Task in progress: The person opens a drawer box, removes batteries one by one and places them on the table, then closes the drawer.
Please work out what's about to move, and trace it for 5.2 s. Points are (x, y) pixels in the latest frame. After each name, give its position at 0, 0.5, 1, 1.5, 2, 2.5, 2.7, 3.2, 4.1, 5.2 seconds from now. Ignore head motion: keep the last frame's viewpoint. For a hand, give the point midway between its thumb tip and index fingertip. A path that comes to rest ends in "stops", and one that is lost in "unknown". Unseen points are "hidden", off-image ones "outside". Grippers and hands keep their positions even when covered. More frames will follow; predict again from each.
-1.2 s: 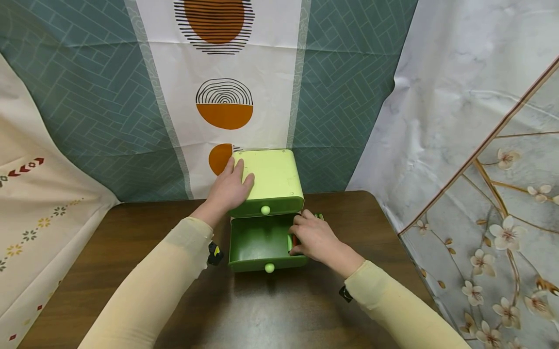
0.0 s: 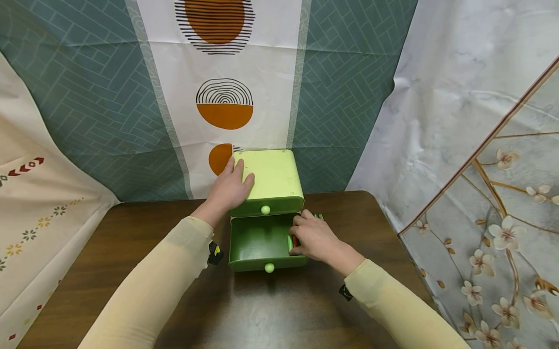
light green battery: (290, 243) (290, 242) (290, 240) (296, 235) (308, 227) (321, 228) (323, 230) (324, 236) (322, 240) (321, 239)
right hand: (289, 249) (289, 247) (288, 243) (294, 237) (307, 230) (320, 231) (321, 232) (323, 238) (319, 242) (318, 241)

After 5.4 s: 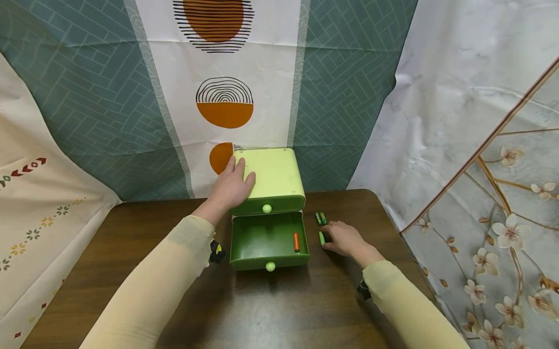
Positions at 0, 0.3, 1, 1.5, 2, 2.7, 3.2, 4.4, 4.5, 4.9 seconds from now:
right hand: (319, 240) (319, 240) (320, 237) (316, 231) (306, 233) (293, 240) (294, 245) stops

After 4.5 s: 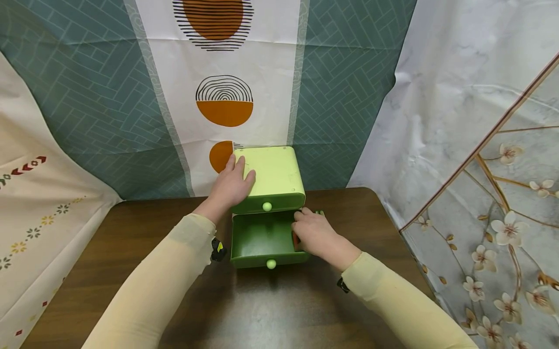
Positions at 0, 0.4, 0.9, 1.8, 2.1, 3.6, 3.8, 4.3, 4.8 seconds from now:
orange battery: (295, 239) (294, 239) (293, 238) (297, 229) (300, 228) (329, 227) (330, 230) (330, 234) (330, 235)
right hand: (296, 245) (294, 246) (291, 242) (294, 234) (297, 231) (326, 230) (328, 234) stops

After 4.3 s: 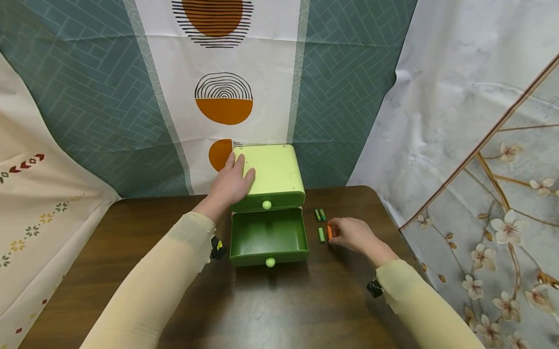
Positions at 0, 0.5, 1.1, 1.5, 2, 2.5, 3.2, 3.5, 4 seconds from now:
right hand: (327, 236) (327, 237) (326, 237) (325, 237) (326, 237) (327, 237) (322, 234) (316, 238) (308, 249)

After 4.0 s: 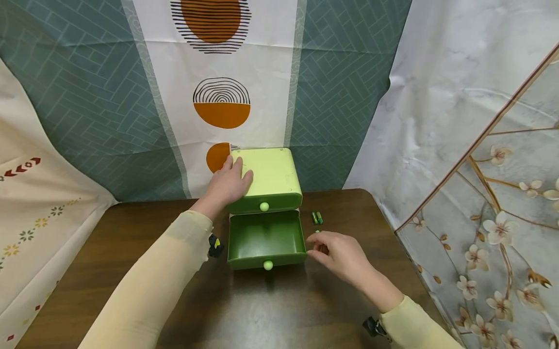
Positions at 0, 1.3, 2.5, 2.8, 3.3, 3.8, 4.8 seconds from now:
green drawer with round knob: (266, 240) (266, 240) (267, 241) (266, 241) (267, 238) (266, 232) (265, 224)
right hand: (305, 251) (278, 277) (266, 270) (266, 269) (266, 265) (265, 256) (263, 237)

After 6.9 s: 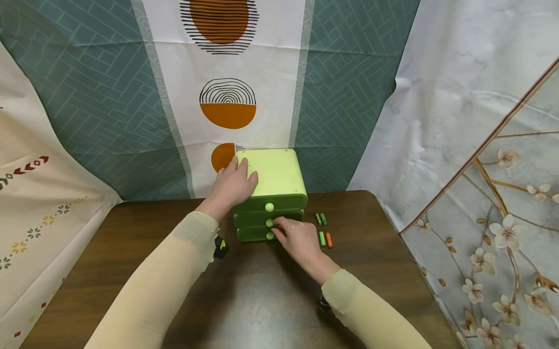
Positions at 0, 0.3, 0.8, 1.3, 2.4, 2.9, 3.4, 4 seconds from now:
right hand: (270, 228) (273, 231) (273, 236) (271, 239) (267, 238) stops

